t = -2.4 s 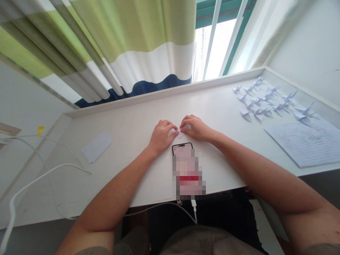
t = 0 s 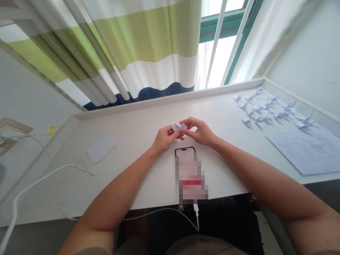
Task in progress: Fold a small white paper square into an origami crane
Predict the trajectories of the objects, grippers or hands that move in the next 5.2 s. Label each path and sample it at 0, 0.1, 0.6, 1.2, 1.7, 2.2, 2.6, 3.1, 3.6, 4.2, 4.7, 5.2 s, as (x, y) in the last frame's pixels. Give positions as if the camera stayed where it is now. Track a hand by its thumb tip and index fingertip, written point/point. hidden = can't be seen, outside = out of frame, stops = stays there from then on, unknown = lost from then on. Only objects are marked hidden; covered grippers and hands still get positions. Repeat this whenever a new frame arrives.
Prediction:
left hand: (184, 131)/(182, 131) (185, 132)/(183, 133) (175, 122)/(184, 131) (182, 128)/(181, 127) (180, 125)/(182, 132) (178, 124)/(180, 130) (181, 132)/(183, 125) (182, 126)/(181, 128) (186, 128)/(181, 127) (184, 132)/(182, 127) (184, 131)/(185, 131) (185, 129)/(182, 130)
right hand: (179, 131)/(179, 126) (180, 129)/(180, 128) (182, 123)/(185, 129) (181, 125)/(184, 124) (183, 124)/(185, 127) (184, 127)/(177, 131) (182, 129)/(182, 133) (181, 126)/(182, 129) (181, 126)/(180, 127) (182, 126)/(179, 128) (182, 129)/(184, 130) (181, 127)/(181, 129)

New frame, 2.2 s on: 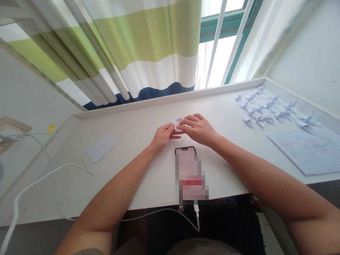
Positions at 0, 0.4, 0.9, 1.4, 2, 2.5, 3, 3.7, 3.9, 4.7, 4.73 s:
small folded white origami paper: (178, 123) (179, 125) (177, 128) (176, 126) (182, 126) (182, 131) (181, 127) (178, 128) (178, 124) (176, 126) (176, 126)
left hand: (178, 123)/(180, 129) (181, 131)/(183, 124) (182, 124)/(181, 127) (186, 127)/(181, 126) (184, 131)/(182, 126) (184, 130)/(185, 130) (185, 127)/(182, 129) (179, 126)/(178, 130) (177, 123)/(177, 124) (176, 120)/(175, 123) (176, 120)/(174, 123)
right hand: (184, 126)/(177, 130) (182, 128)/(182, 132) (181, 125)/(182, 128) (181, 125)/(180, 126) (182, 125)/(179, 127) (182, 128)/(184, 129) (181, 126)/(181, 128) (181, 127)/(180, 130) (176, 129)/(177, 128) (178, 125)/(174, 127) (177, 125)/(173, 126)

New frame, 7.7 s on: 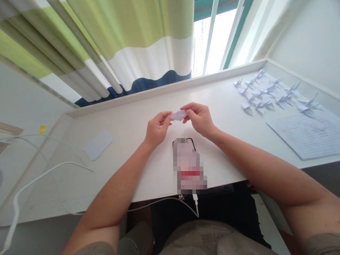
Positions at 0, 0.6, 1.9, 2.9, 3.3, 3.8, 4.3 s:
small folded white origami paper: (178, 115) (179, 116) (176, 122) (175, 121) (175, 124) (174, 126) (172, 123)
left hand: (171, 116)/(173, 115) (173, 122)/(171, 122) (170, 123)/(170, 125) (169, 121)/(166, 117) (172, 122)/(172, 123) (172, 121)/(173, 118) (175, 116)/(170, 118)
right hand: (186, 111)/(181, 112) (183, 111)/(181, 113) (181, 122)/(181, 125) (180, 122)/(178, 119) (177, 123)/(178, 124) (175, 123)/(178, 127) (172, 118)/(175, 120)

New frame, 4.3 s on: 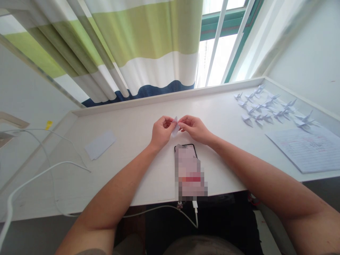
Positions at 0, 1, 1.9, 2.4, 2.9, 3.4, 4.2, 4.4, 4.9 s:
small folded white origami paper: (176, 127) (180, 129) (176, 132) (177, 137) (179, 138) (178, 136) (179, 132) (178, 133) (178, 135)
left hand: (179, 121)/(174, 123) (183, 126)/(181, 129) (177, 131)/(177, 128) (179, 137)/(179, 135) (179, 139)/(180, 136) (177, 137)/(178, 135) (180, 130)/(180, 130) (181, 128)/(181, 129) (186, 128)/(181, 131)
right hand: (176, 123)/(178, 126) (180, 128)/(180, 127) (183, 131)/(178, 132) (182, 135)/(180, 139) (183, 139)/(180, 141) (184, 135)/(184, 138) (182, 128)/(183, 131) (182, 127)/(182, 127) (180, 128)/(180, 129)

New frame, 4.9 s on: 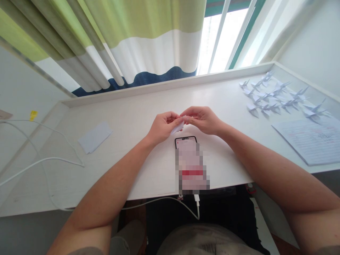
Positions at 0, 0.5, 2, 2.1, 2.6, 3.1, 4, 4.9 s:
small folded white origami paper: (178, 127) (180, 126) (182, 121) (181, 122) (183, 120) (182, 120) (186, 115) (186, 113)
left hand: (188, 119)/(182, 122) (188, 119)/(181, 125) (190, 123)/(186, 122) (190, 122)/(187, 122) (189, 123)/(184, 123) (190, 125)/(185, 124) (189, 120)/(185, 125) (190, 123)/(187, 127)
right hand: (182, 119)/(181, 120) (183, 116)/(185, 121) (181, 117)/(184, 121) (182, 117)/(184, 120) (191, 100)/(189, 112) (184, 114)/(185, 117) (188, 101)/(191, 115) (182, 112)/(190, 124)

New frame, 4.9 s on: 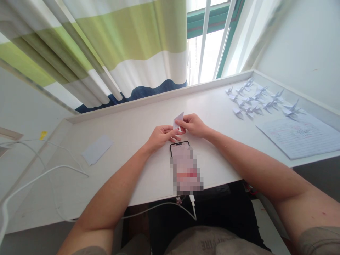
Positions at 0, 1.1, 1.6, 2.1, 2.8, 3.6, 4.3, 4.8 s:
small folded white origami paper: (178, 121) (177, 121) (178, 120) (177, 122) (177, 124) (179, 121) (170, 123) (169, 124)
left hand: (181, 129)/(181, 133) (178, 128)/(175, 133) (173, 121)/(174, 130) (179, 129)/(175, 132) (179, 127)/(176, 134) (178, 129)/(177, 121) (173, 119)/(176, 120) (173, 119)/(175, 122)
right hand: (173, 121)/(182, 131) (173, 124)/(174, 123) (176, 119)/(175, 120) (173, 122)/(174, 122) (175, 119)/(176, 125) (178, 108)/(179, 124) (172, 122)/(169, 118) (172, 122)/(167, 122)

